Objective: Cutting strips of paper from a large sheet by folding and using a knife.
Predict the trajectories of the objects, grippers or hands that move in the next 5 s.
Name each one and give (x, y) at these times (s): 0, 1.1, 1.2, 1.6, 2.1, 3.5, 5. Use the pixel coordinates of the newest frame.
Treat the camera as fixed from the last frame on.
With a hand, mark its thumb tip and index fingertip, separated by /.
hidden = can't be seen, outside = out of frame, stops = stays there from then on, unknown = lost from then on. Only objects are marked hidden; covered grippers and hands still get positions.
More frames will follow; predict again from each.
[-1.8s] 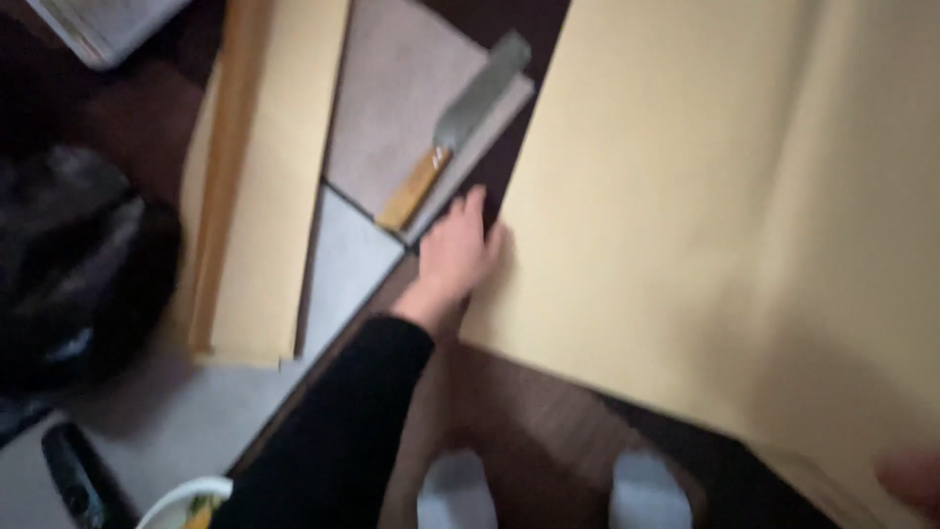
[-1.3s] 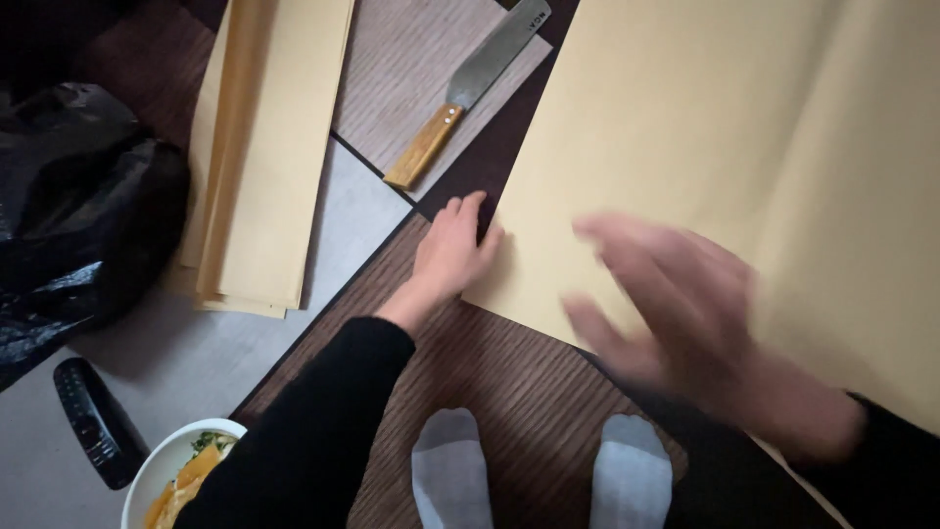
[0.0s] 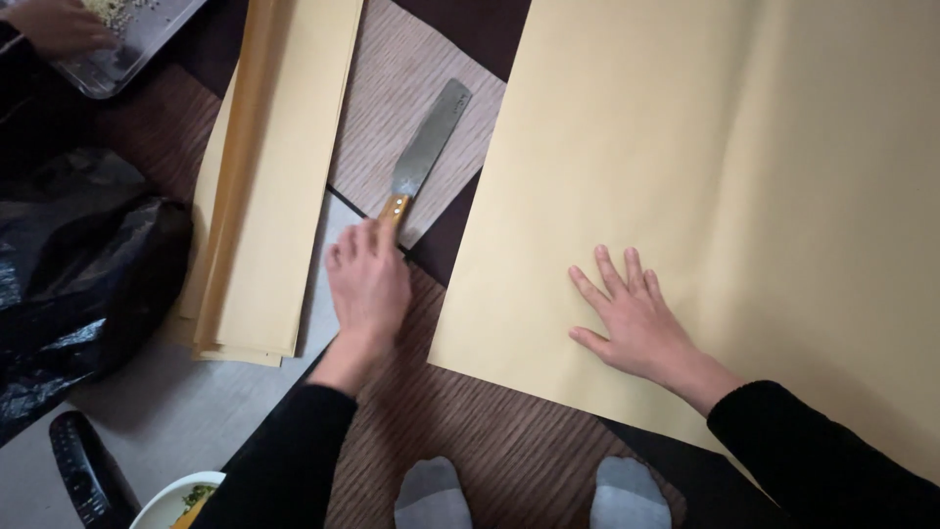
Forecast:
large sheet of tan paper: (712, 191) (731, 206) (732, 207) (719, 227) (702, 256) (689, 282) (695, 281)
left hand: (400, 263)/(395, 225) (508, 316)/(516, 268) (519, 319)/(523, 269) (494, 331)/(504, 279) (494, 348)/(509, 295) (499, 361)/(518, 306) (500, 363)/(518, 308)
right hand: (574, 331)/(574, 272) (554, 265)/(563, 265) (544, 262)/(555, 272) (552, 271)/(566, 288) (553, 295)/(565, 308) (567, 311)/(582, 321) (566, 312)/(583, 323)

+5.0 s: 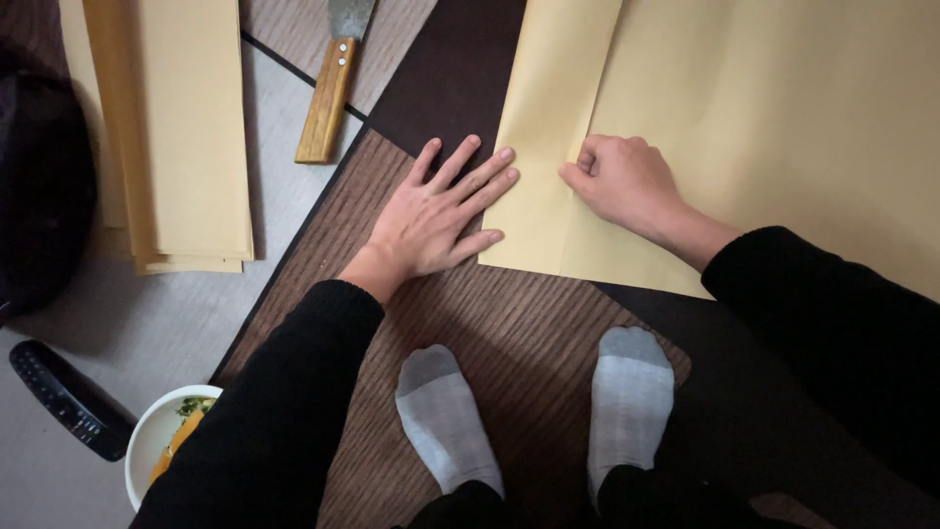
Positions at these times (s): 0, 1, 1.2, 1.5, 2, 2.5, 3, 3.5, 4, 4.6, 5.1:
large sheet of tan paper: (727, 115) (741, 71) (742, 67) (735, 63) (724, 64) (731, 65) (727, 66) (727, 73) (711, 75) (716, 49) (720, 35)
left hand: (500, 237)/(517, 171) (498, 236)/(508, 175) (496, 238)/(506, 178) (495, 242)/(502, 184) (495, 241)/(505, 184) (491, 252)/(501, 194) (492, 231)/(503, 178) (480, 252)/(509, 212) (474, 322)/(497, 280) (484, 202)/(496, 156) (487, 210)/(496, 147)
right hand: (570, 174)/(588, 186) (564, 176)/(584, 188) (562, 177)/(588, 183) (509, 208)/(492, 170) (514, 162)/(494, 135) (505, 198)/(487, 161) (514, 146)/(496, 111) (518, 154)/(494, 117) (515, 155)/(491, 119) (509, 153)/(489, 117) (509, 125)/(487, 93)

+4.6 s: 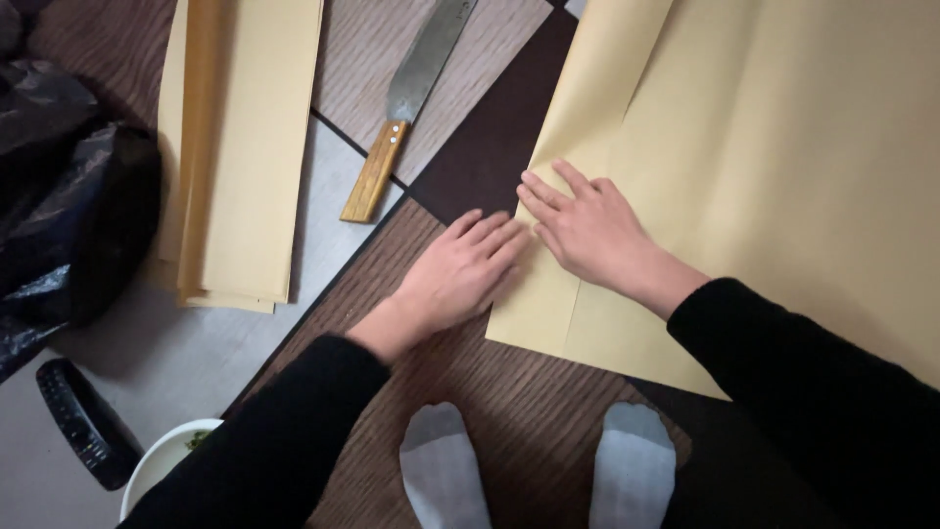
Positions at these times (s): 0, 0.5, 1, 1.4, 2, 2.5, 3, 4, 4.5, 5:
large sheet of tan paper: (737, 162) (741, 150) (745, 148) (746, 151) (718, 138) (739, 145) (724, 136) (719, 126) (720, 130) (727, 126)
left hand: (515, 273)/(529, 232) (516, 278)/(529, 223) (517, 275)/(531, 221) (505, 287)/(520, 232) (499, 284)/(512, 234) (544, 174)/(556, 128) (538, 179)/(554, 126) (534, 185)/(548, 136) (535, 191)/(549, 141) (536, 193)/(551, 143)
right hand: (540, 227)/(524, 193) (543, 204)/(525, 173) (548, 157)/(539, 124) (534, 210)/(523, 177) (546, 113)/(537, 83) (556, 103)/(540, 83) (551, 132)/(539, 93) (572, 53)/(561, 25) (547, 126)/(542, 85) (563, 49)/(567, 15)

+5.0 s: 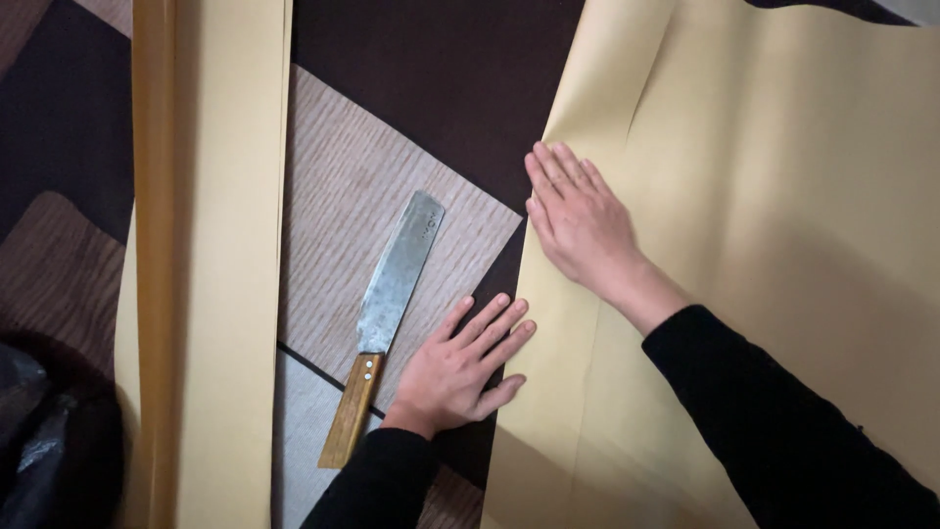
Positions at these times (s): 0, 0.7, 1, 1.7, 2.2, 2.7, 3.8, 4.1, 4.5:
large sheet of tan paper: (727, 301) (740, 291) (734, 301) (752, 268) (760, 243) (734, 275) (782, 217) (766, 240) (747, 291)
right hand: (531, 201)/(530, 158) (523, 153)/(538, 112) (510, 243)/(532, 187) (529, 131)/(547, 85) (531, 82)/(548, 44) (518, 143)/(545, 96) (561, 43)/(566, 2) (535, 76)/(552, 27) (509, 168)/(527, 115)

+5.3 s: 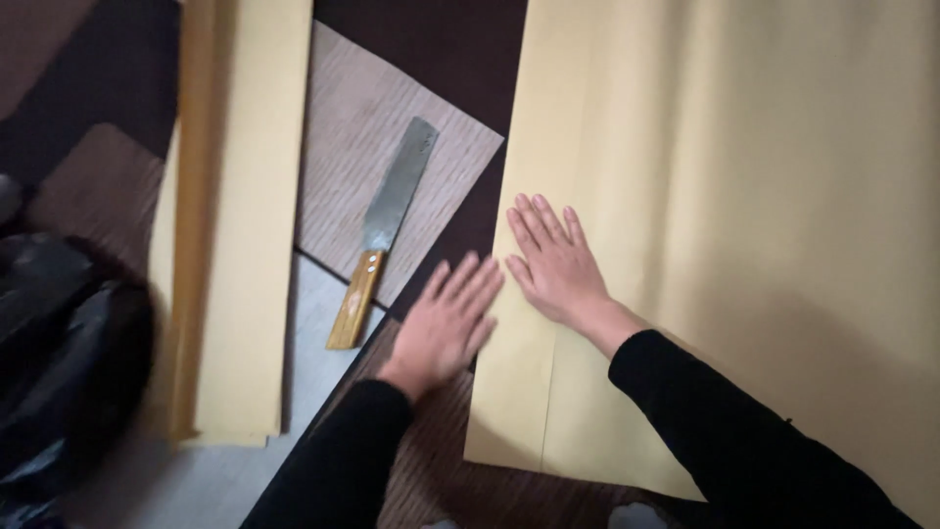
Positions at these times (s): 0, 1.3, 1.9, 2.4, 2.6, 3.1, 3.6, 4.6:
wooden-handled knife: (382, 231) (382, 231) (388, 326) (433, 463) (434, 470) (414, 446) (406, 445) (401, 451)
large sheet of tan paper: (712, 235) (683, 241) (679, 244) (668, 250) (667, 258) (658, 256) (649, 258) (644, 257)
left hand: (494, 321)/(503, 276) (415, 327)/(410, 293) (391, 375)/(363, 340) (420, 503)/(400, 471) (422, 512)/(404, 481) (414, 486)/(393, 464) (408, 489)/(384, 466) (405, 493)/(381, 472)
right hand: (509, 258)/(512, 212) (508, 277)/(507, 234) (502, 276)/(503, 234) (486, 278)/(503, 226) (485, 281)/(494, 228) (482, 288)/(495, 232) stops

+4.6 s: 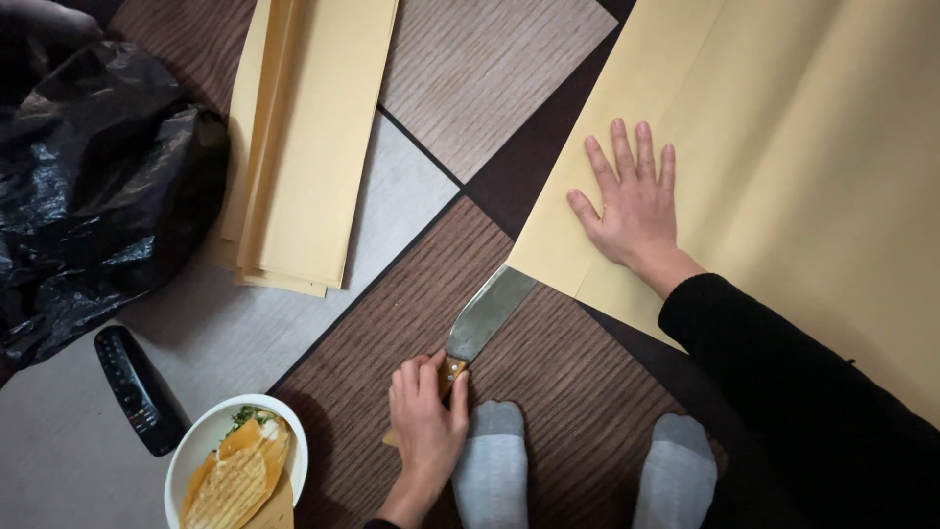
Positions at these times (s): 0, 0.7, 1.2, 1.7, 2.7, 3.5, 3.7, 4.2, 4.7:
wooden-handled knife: (472, 335) (475, 322) (478, 312) (480, 297) (479, 312) (486, 284) (487, 273) (490, 274) (489, 266)
large sheet of tan paper: (764, 179) (768, 182) (772, 181) (774, 183) (778, 188) (777, 186) (781, 184) (784, 179) (768, 163)
left hand: (464, 378)/(443, 355) (466, 366)/(445, 343) (469, 355)/(448, 332) (472, 340)/(450, 318) (468, 356)/(448, 333) (476, 325)/(455, 303) (481, 317)/(461, 297) (478, 317)/(456, 295) (478, 312)/(457, 290)
right hand: (573, 195)/(595, 138) (573, 196)/(597, 139) (573, 197)/(596, 141) (573, 198)/(595, 142) (565, 224)/(584, 168) (565, 226)/(595, 165) (562, 225)/(591, 167) (589, 143)/(609, 100) (592, 114)/(610, 75)

